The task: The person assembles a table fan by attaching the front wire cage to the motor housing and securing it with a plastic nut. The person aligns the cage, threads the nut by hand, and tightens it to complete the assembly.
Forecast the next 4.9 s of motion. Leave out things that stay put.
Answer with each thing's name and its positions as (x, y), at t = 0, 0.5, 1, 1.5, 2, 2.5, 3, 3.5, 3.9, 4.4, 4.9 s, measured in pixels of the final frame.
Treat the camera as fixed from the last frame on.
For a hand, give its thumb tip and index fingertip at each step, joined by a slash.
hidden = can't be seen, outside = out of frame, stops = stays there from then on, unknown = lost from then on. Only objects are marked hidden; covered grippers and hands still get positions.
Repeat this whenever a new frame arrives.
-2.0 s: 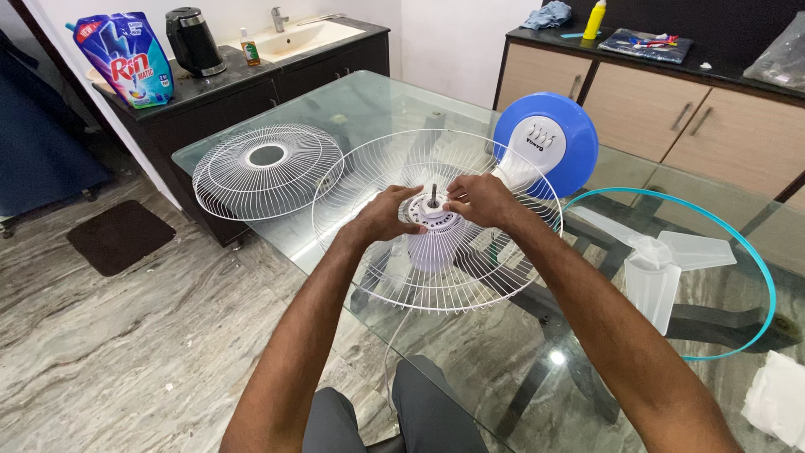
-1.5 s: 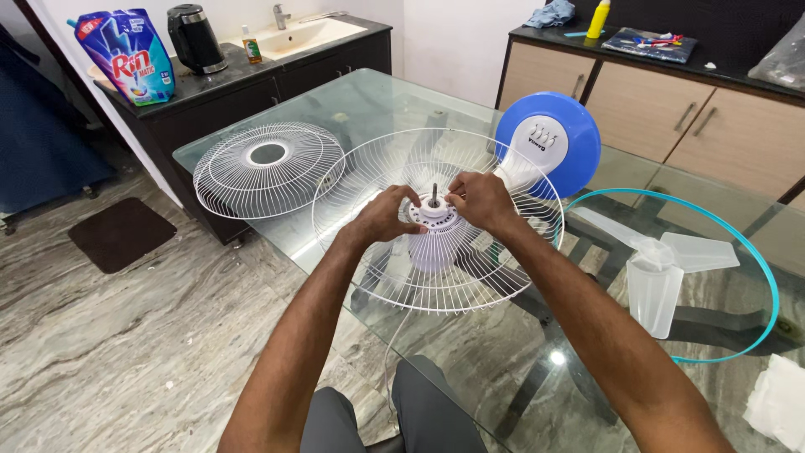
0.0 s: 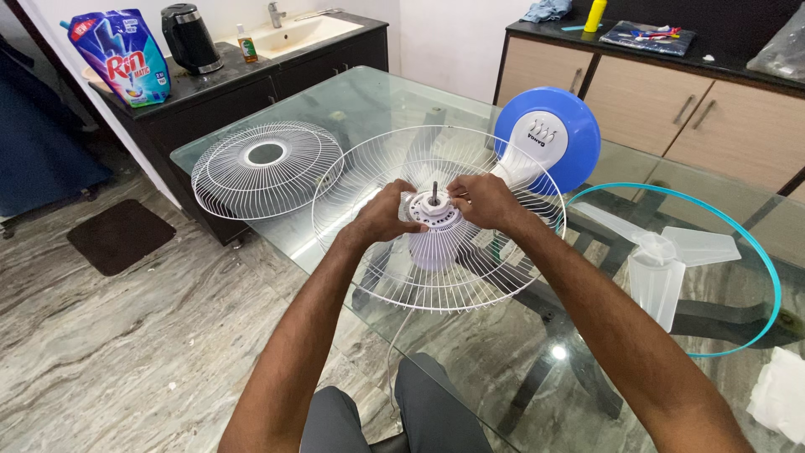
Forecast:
right hand: (453, 207)/(453, 191) (452, 206)/(453, 189) (451, 210)/(453, 189) (446, 214)/(453, 192) (443, 218)/(454, 190) (449, 206)/(455, 189) (442, 220)/(445, 195) (439, 214)/(440, 189) (441, 217)/(435, 183) (443, 220)/(444, 196) (443, 216)/(438, 195)

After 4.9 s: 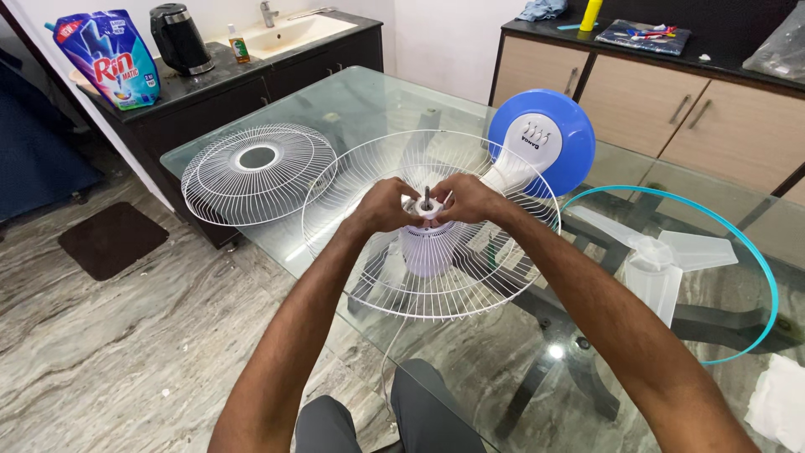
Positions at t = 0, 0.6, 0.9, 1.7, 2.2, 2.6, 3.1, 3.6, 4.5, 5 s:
white plastic nut: (426, 208) (425, 210) (427, 207) (424, 207) (420, 194) (437, 189) (532, 204) (567, 276) (541, 290) (541, 290)
left hand: (421, 230)/(420, 206) (434, 236)/(402, 214) (421, 230)/(421, 202) (429, 229)/(421, 189) (427, 213)/(417, 184) (442, 206)/(433, 163) (570, 268)/(561, 253) (560, 341)/(565, 320) (583, 373)/(601, 337) (396, 188)/(366, 153)
right hand: (437, 223)/(432, 202) (437, 231)/(430, 192) (436, 225)/(436, 202) (436, 224)/(428, 198) (434, 208)/(423, 180) (450, 187)/(441, 170) (544, 199)/(534, 180) (580, 273)/(578, 264) (578, 228)/(564, 241) (556, 196)/(535, 207)

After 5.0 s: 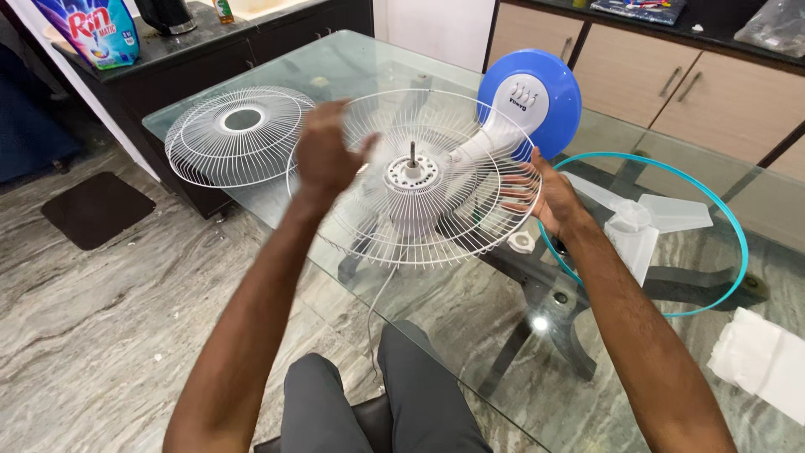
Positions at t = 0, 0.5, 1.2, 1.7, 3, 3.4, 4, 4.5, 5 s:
white wire fan cage with perforated hub: (413, 174) (413, 176) (406, 155) (395, 125) (409, 154) (412, 167) stops
left hand: (380, 139)/(350, 102) (295, 141)/(309, 169) (280, 147)/(302, 153) (266, 130)/(288, 137) (278, 134)/(307, 154) (294, 142)/(314, 169) (299, 149)/(316, 174) (300, 152)/(316, 176) (294, 166)/(316, 178)
right hand: (538, 149)/(519, 164) (531, 146)/(521, 153) (543, 124)/(515, 133) (511, 136)/(496, 132) (552, 119)/(514, 132) (544, 130)/(511, 140) (542, 137)/(511, 147) (546, 137)/(511, 148) (548, 128)/(512, 143)

